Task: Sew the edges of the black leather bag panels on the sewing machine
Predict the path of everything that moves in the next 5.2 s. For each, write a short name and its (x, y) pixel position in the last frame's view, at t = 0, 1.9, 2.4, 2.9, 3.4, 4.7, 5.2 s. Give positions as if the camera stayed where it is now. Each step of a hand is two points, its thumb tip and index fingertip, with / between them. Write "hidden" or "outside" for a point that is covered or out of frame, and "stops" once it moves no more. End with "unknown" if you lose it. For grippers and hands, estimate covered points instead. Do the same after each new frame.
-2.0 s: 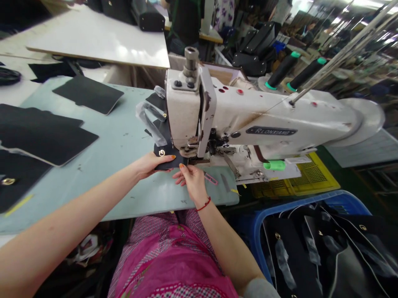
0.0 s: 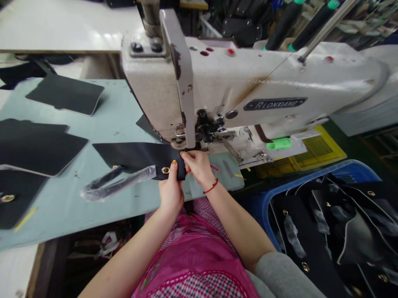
black leather bag panel with plastic-wrapped handle: (142, 159) (147, 167) (147, 167) (147, 167) (146, 169) (140, 180) (133, 173)
black leather bag panel with plastic-wrapped handle: (149, 127) hidden hidden (58, 74) hidden hidden hidden
pink thread snips: (215, 168) (179, 176) (175, 167) (211, 165) (208, 161) stops
right hand: (181, 152)/(187, 167) (179, 181)/(180, 179) (179, 171)/(184, 173) (214, 172)/(211, 167) (193, 163)/(188, 165) (185, 161)/(194, 172) (184, 156)/(192, 168)

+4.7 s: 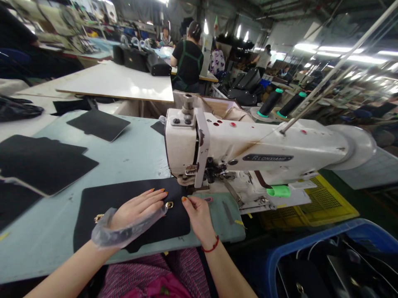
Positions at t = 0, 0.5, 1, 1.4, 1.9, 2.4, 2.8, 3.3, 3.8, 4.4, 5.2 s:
black leather bag panel with plastic-wrapped handle: (132, 214) (128, 204) (128, 205) (128, 202) (128, 202) (129, 200) (125, 201) (125, 200) (144, 191) (144, 195) (142, 198)
left hand: (153, 209)/(166, 206) (158, 199)/(164, 196) (158, 196)/(162, 189) (159, 195)/(160, 187) (159, 194)/(159, 186) (158, 200)/(160, 194) (156, 198)/(161, 193) unknown
right hand: (184, 198)/(191, 212) (183, 192)/(189, 206) (182, 210)/(182, 220) (183, 207)/(181, 220) (183, 207)/(180, 220) (183, 210)/(182, 227) (183, 209)/(183, 225) (183, 199)/(184, 214) (181, 188)/(183, 204) (183, 190)/(180, 202) (188, 201)/(184, 207)

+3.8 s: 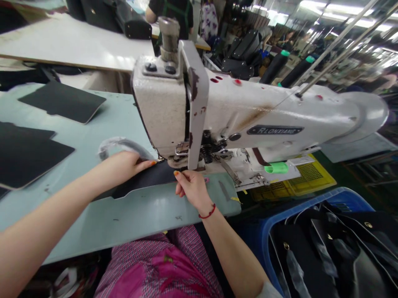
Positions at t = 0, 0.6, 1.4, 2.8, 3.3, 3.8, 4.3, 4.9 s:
black leather bag panel with plastic-wrapped handle: (134, 176) (132, 180) (132, 184) hidden (141, 209) (144, 213) (163, 229) (174, 220)
left hand: (152, 162)/(138, 168) (171, 174)/(165, 190) (174, 176)/(167, 191) unknown
right hand: (174, 170)/(178, 187) (177, 173)/(175, 185) (184, 183)/(180, 190) (185, 200)/(180, 206) (187, 199)/(182, 202) (171, 174)/(173, 190) (174, 176)/(181, 190) (176, 208)/(177, 210)

